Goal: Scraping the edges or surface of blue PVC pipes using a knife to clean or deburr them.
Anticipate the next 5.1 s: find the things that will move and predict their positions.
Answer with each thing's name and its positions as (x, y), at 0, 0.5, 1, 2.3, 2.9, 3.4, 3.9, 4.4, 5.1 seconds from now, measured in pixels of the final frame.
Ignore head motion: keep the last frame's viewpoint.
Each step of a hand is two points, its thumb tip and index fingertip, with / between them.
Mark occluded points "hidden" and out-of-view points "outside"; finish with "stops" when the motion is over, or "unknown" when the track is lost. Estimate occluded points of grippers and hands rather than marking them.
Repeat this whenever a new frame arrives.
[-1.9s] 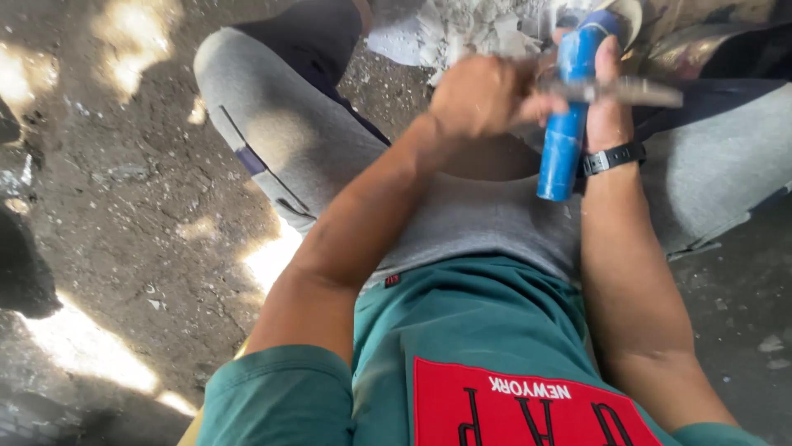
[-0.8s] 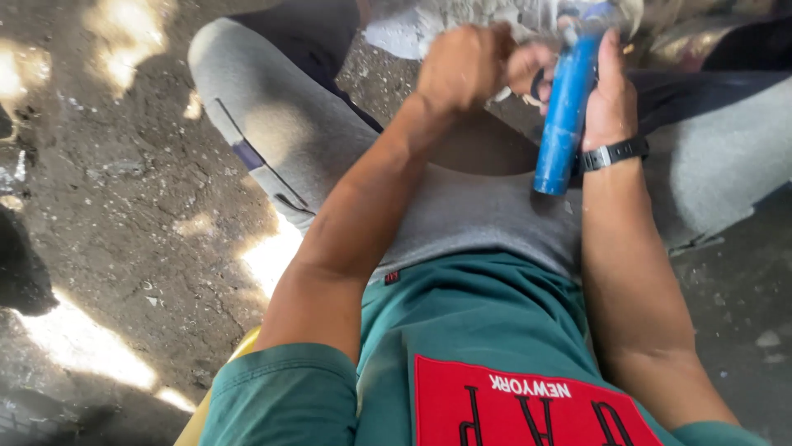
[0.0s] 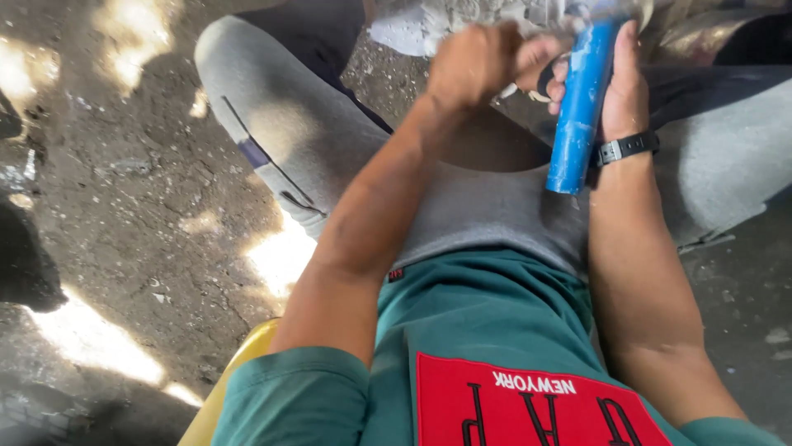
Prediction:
metal knife: (572, 19) (603, 70) (599, 78) (534, 34) (568, 70) (597, 101) (600, 103) (580, 26) (582, 46)
blue PVC pipe: (580, 107) (576, 105) (581, 106) (569, 129) (574, 108) (577, 100) (579, 104) (582, 104) (574, 101)
left hand: (546, 60)/(509, 56) (561, 91)/(528, 60) (566, 87)/(518, 72) (568, 50)/(535, 27) (537, 46)/(498, 71) (564, 105)/(525, 100) (568, 115)/(536, 106) (556, 65)/(507, 63) (549, 70)/(512, 55)
right hand: (628, 31)/(563, 37) (629, 26)/(565, 34) (630, 29)/(560, 24) (572, 55)/(539, 57) (592, 34)/(546, 71) (610, 26)/(561, 55) (614, 25)/(562, 48) (620, 23)/(556, 21) (611, 22)/(561, 54)

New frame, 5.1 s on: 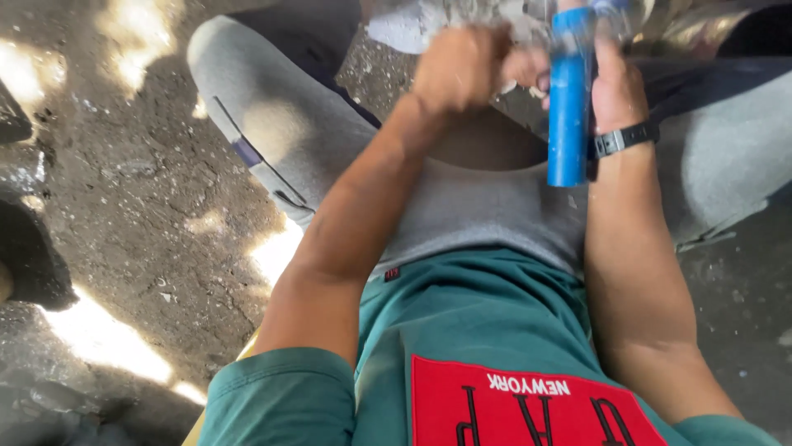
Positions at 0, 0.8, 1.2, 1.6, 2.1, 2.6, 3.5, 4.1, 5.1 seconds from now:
metal knife: (575, 43) (587, 111) (591, 63) (552, 15) (585, 105) (546, 19) (556, 25) (557, 24) (583, 50)
left hand: (543, 68)/(506, 53) (535, 111)/(519, 97) (554, 87)/(526, 64) (524, 51)/(500, 51) (560, 105)/(518, 90) (543, 59)/(498, 43) (545, 64)/(501, 57) (545, 66)/(499, 61) (558, 83)/(520, 54)
right hand: (605, 19)/(556, 52) (600, 24)/(560, 49) (600, 21)/(549, 34) (601, 25)/(555, 19) (602, 21)/(557, 13) (605, 18)/(545, 54) (603, 21)/(549, 21) (612, 21)/(555, 31) (609, 27)/(551, 18)

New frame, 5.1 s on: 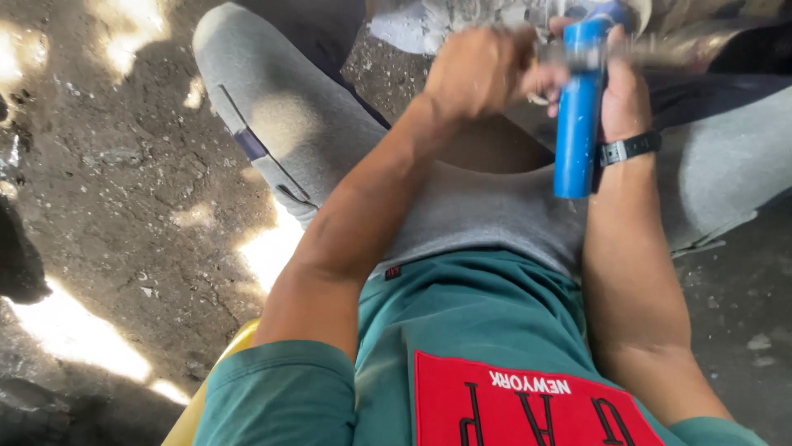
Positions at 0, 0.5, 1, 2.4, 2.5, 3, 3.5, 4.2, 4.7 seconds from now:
metal knife: (594, 57) (581, 30) (593, 112) (573, 30) (581, 57) (590, 58) (599, 121) (595, 69) (595, 102)
left hand: (569, 88)/(529, 58) (541, 66)/(513, 70) (569, 112)/(526, 101) (523, 68)/(510, 69) (554, 83)/(508, 69) (565, 96)/(526, 84) (573, 121)/(558, 74) (564, 94)/(527, 89) (566, 99)/(548, 60)
right hand: (621, 35)/(562, 23) (616, 29)/(557, 34) (612, 31)/(561, 21) (605, 34)/(557, 42) (603, 32)/(555, 45) (619, 33)/(562, 44) (621, 28)/(563, 23) (626, 27)/(565, 39) (623, 24)/(571, 22)

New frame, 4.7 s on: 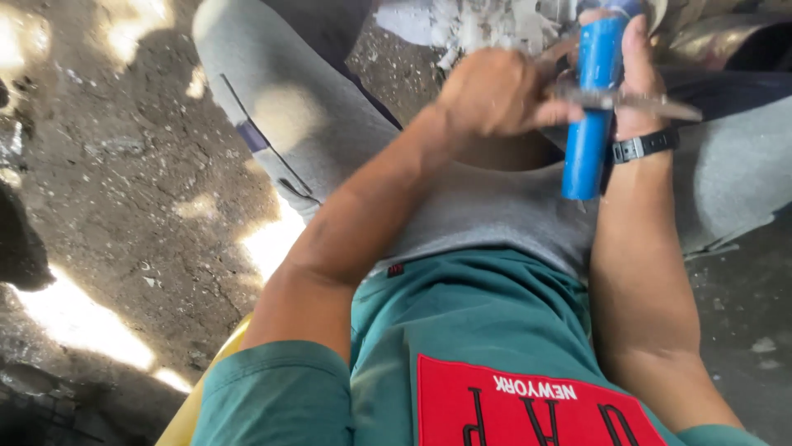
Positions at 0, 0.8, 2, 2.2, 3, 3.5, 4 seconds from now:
metal knife: (609, 100) (604, 118) (608, 108) (610, 98) (597, 42) (605, 51) (615, 79)
left hand: (579, 96)/(560, 56) (580, 116)/(533, 88) (577, 111)/(549, 59) (578, 110)/(543, 79) (575, 89)/(540, 59) (579, 98)/(526, 88) (578, 100)/(537, 74)
right hand: (642, 19)/(586, 16) (636, 21)/(591, 48) (639, 18)/(572, 20) (650, 16)/(571, 24) (646, 25)/(574, 26) (649, 19)/(581, 18) (646, 21)/(573, 18)

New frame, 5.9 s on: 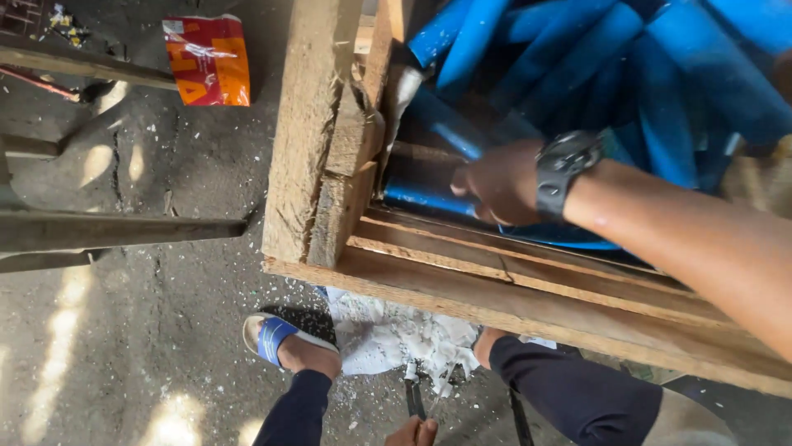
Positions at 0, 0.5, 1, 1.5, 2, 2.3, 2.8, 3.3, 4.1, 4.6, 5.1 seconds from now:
metal knife: hidden (450, 395) (477, 437) outside outside outside outside (467, 440) (448, 417) outside outside
blue PVC pipe with whitish end: hidden hidden hidden (505, 436) outside outside outside outside outside outside outside
right hand: (473, 209)/(458, 189) (447, 217)/(458, 179) unknown

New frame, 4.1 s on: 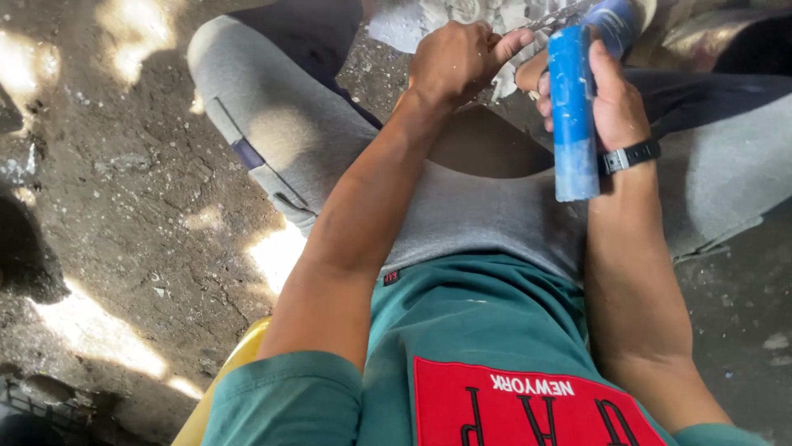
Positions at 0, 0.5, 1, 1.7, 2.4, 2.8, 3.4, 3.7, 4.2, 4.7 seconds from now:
metal knife: (547, 21) (592, 99) (583, 77) (594, 105) (596, 100) (596, 98) (590, 83) (592, 98) (597, 123) (576, 64)
left hand: (536, 58)/(485, 66) (557, 108)/(512, 94) (554, 98)/(518, 87) (558, 111)/(514, 104) (530, 44)/(488, 57) (558, 113)/(515, 103) (553, 103)/(508, 90) (534, 53)/(486, 59) (567, 122)/(550, 76) (553, 93)/(518, 78)
right hand: (598, 39)/(548, 77) (599, 39)/(559, 70) (595, 40)/(559, 81) (594, 37)/(564, 74) (604, 33)/(547, 67) (598, 34)/(545, 44) (596, 31)/(551, 60) (597, 31)/(546, 73) (624, 27)/(562, 32) (610, 35)/(552, 55)

